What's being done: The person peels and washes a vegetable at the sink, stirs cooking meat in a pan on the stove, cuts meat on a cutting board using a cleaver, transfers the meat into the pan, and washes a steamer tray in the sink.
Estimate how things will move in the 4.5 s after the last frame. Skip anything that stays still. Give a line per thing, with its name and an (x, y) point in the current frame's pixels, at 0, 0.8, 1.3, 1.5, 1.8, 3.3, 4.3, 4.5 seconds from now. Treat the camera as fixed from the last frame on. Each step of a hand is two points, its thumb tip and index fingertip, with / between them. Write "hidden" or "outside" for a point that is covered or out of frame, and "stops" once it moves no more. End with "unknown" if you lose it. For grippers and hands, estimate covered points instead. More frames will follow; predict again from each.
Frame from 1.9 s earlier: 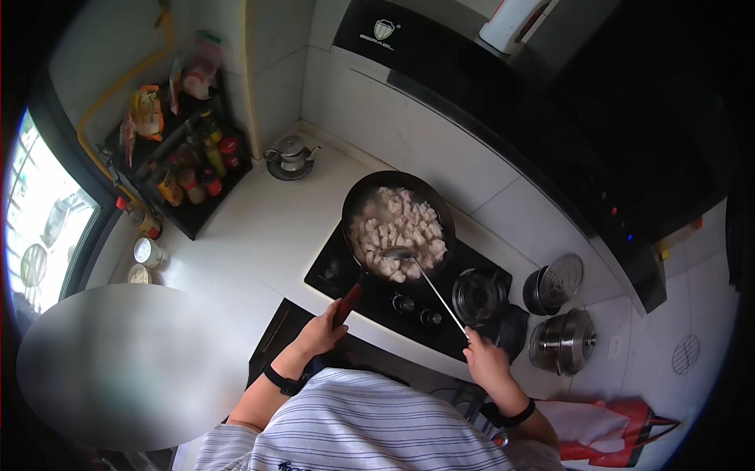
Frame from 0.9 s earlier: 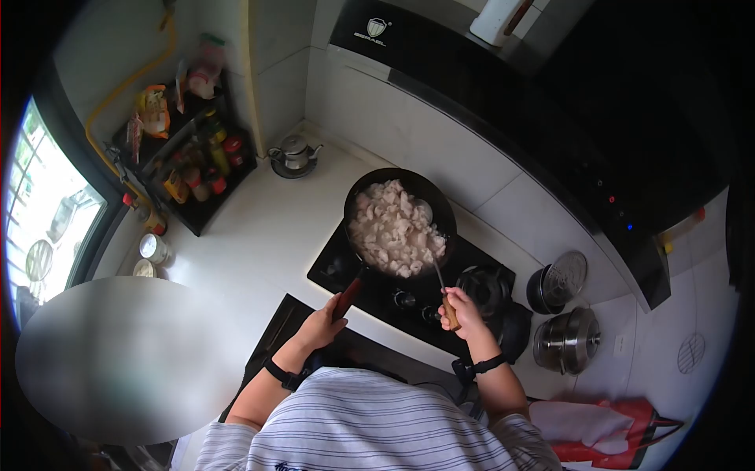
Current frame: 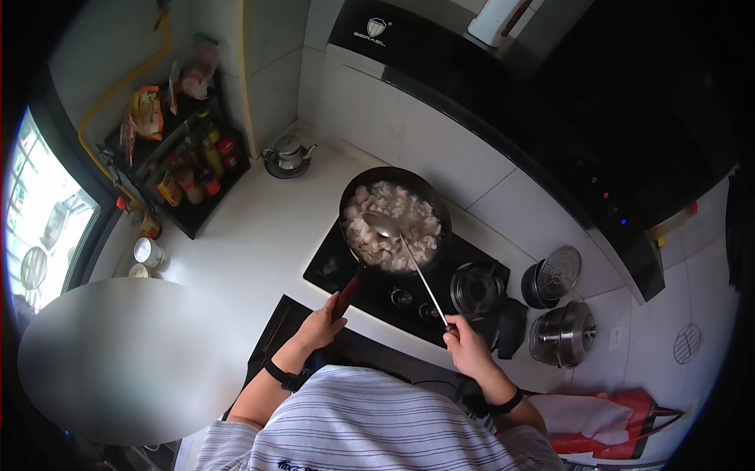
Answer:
metal ladle with wooden handle: (416, 266) (429, 261) (422, 255) (416, 249) (389, 248) (410, 267) stops
green plastic water scoop: hidden hidden (126, 393) (126, 393) (126, 393) (201, 306) (343, 208) (338, 201)
left hand: (346, 322)/(335, 295) (344, 322)/(335, 301) (319, 326)/(313, 315) (266, 347)/(258, 337) (178, 424)/(166, 424) (217, 375)/(212, 372) (315, 263)/(310, 261) (312, 258)/(306, 256)
right hand: (444, 336)/(446, 322) (444, 314)/(451, 301) (417, 287)/(423, 270) (415, 293)/(418, 273) (379, 320)/(371, 308) (442, 358)/(438, 354) (486, 354)/(485, 348) (482, 351)/(481, 346)

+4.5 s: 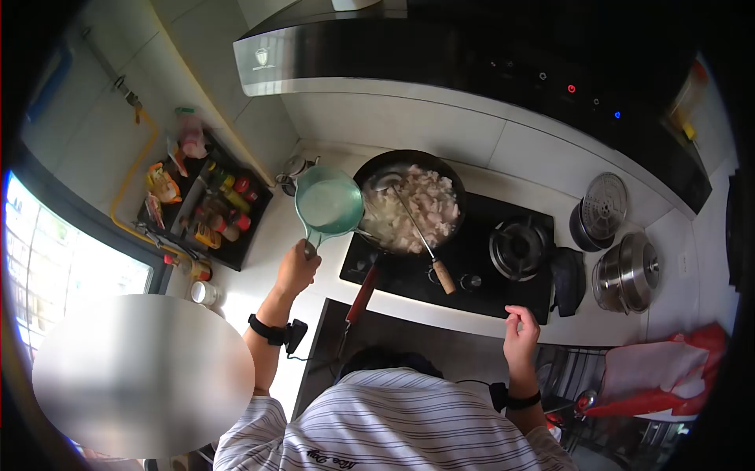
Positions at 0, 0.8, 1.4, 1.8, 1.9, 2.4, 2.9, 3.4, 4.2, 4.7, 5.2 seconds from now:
metal ladle with wooden handle: (419, 232) (419, 232) (419, 232) (419, 232) (419, 232) (419, 232) (419, 232) (419, 232) (419, 232) (424, 237) (455, 223)
green plastic water scoop: (328, 201) (234, 375) (208, 421) (206, 407) (206, 407) (206, 407) (206, 407) (206, 407) (206, 407) (206, 407) hidden
left hand: (318, 258)/(312, 257) (262, 414)/(259, 413) (238, 437)/(238, 436) (216, 424)/(217, 421) (199, 421)/(192, 415) (193, 405)/(191, 399) (194, 402)/(202, 400) (190, 402)/(199, 398) (202, 439)/(200, 435) (226, 413)/(222, 408) (331, 326)/(332, 318)
right hand: (513, 315)/(510, 310) (387, 325)/(380, 325) (248, 408)/(244, 410) (238, 423)/(236, 423) (238, 423)/(235, 423) (249, 423)/(246, 421) (252, 425)/(249, 422) (255, 429)/(253, 426) (337, 381)/(332, 377) (435, 275)/(437, 254) (505, 276)/(503, 253)

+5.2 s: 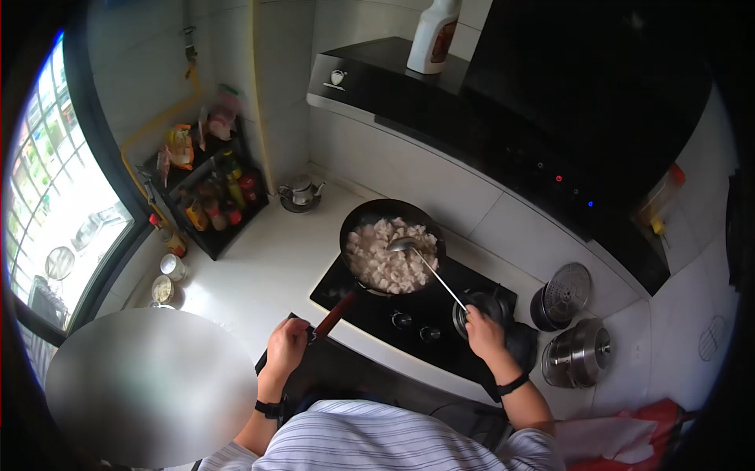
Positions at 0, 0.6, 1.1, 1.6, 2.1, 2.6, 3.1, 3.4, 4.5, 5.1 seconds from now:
metal ladle with wooden handle: (434, 273) (440, 311) (421, 277) (440, 275) (405, 286) (425, 271) (397, 282) (396, 283) (389, 280) (415, 245)
left hand: (302, 332)/(305, 325) (339, 327)/(331, 308) (336, 330)/(332, 307) (331, 334)/(326, 314) (328, 336)/(325, 315) stops
right hand: (468, 327)/(470, 308) (471, 367)/(473, 346) (438, 331)/(444, 313) (444, 316)/(448, 305) (433, 312)/(419, 311) (445, 330)/(448, 311) (429, 342)/(430, 319) (421, 333)/(420, 318) (415, 333)/(416, 314) (432, 290)/(435, 270)

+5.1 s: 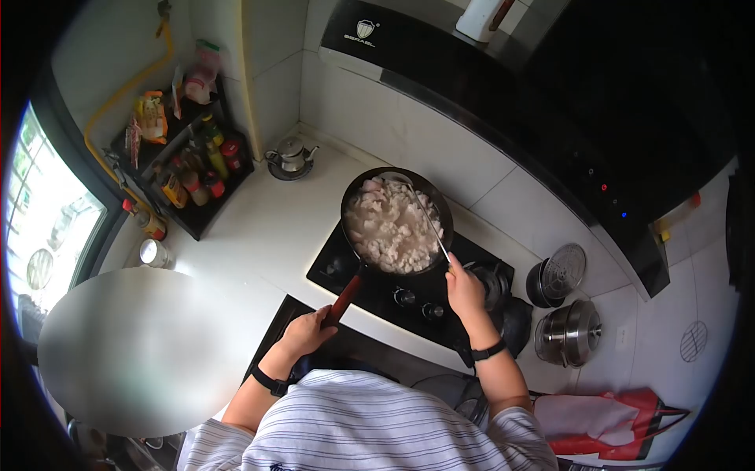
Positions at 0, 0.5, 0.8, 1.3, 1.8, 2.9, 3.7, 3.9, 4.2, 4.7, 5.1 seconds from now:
metal ladle with wooden handle: (431, 226) (429, 256) (451, 260) (422, 283) (435, 273) (414, 272) (384, 273) (388, 271) (409, 274) (322, 331) outside
clump of pale meat pieces: hidden hidden hidden (388, 235) (408, 224) (381, 222) (359, 218) (360, 221) (376, 214) (241, 303) outside
right hand: (447, 276)/(450, 254) (464, 308)/(462, 285) (482, 327)/(479, 308) (453, 321)/(439, 315) (467, 316)/(451, 310) (443, 323)/(431, 310) (410, 317)/(400, 305) (423, 317)/(406, 308) (442, 309)/(423, 302) (412, 340)/(384, 339) outside

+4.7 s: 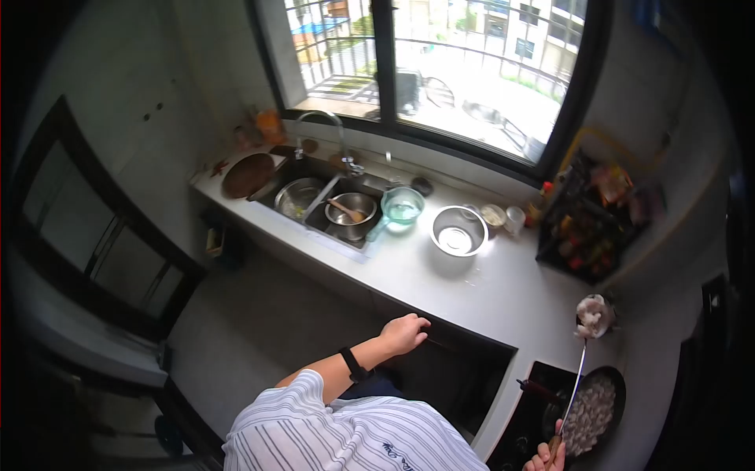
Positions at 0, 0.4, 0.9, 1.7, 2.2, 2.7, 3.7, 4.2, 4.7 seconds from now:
metal ladle with wooden handle: (579, 374) (363, 252) (255, 197) (273, 165) (234, 157) (228, 177) stops
cleaver with dark handle: hidden (284, 152) (284, 152) (284, 152) (284, 152) (283, 152) (259, 159) (259, 158) (249, 159)
clump of pale meat pieces: (592, 316) (343, 208) (248, 178) (252, 166) (252, 166) (252, 166) (260, 167) (258, 161) (256, 172)
left hand: (424, 335)/(426, 325) (253, 307)/(253, 299) (178, 287)/(177, 283) (194, 199)/(195, 195) (225, 168)/(228, 172) (213, 189)/(213, 189) (254, 164)/(254, 162) (249, 160)/(250, 156) (244, 168)/(243, 167)
right hand: (564, 440)/(557, 423) (382, 299)/(365, 287) (257, 204)/(249, 204) (265, 184)/(268, 171) (216, 174)/(224, 166) (290, 154)/(291, 147) (255, 167)/(257, 165) (257, 163)/(260, 163) (243, 167)/(247, 163)

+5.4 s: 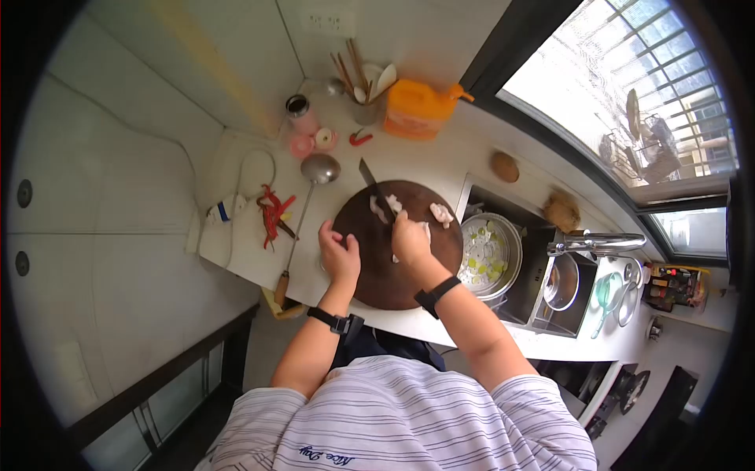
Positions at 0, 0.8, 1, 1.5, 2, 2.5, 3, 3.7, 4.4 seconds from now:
cleaver with dark handle: (377, 194) (433, 229) (467, 215) (438, 225) (421, 236) (401, 236) (403, 234) (531, 322) (615, 406)
clump of pale meat pieces: (403, 214) (403, 214) (403, 214) (398, 230) (402, 224) (395, 228) (398, 226) (523, 306) (616, 398)
left hand: (347, 234)/(329, 219) (353, 230)/(348, 216) (369, 227)/(358, 213) (369, 227)/(364, 206) (393, 232)/(386, 206) (388, 233)/(381, 206) (346, 235)/(349, 219) (462, 315)/(472, 303) (591, 372)/(595, 367)
right hand: (401, 231)/(405, 226) (446, 262)/(452, 255) (472, 245)/(479, 238) (443, 256)/(448, 249) (420, 258)/(421, 261) (405, 260)/(406, 263) (406, 262)/(408, 263) (525, 348)/(522, 350) (610, 412)/(607, 412)

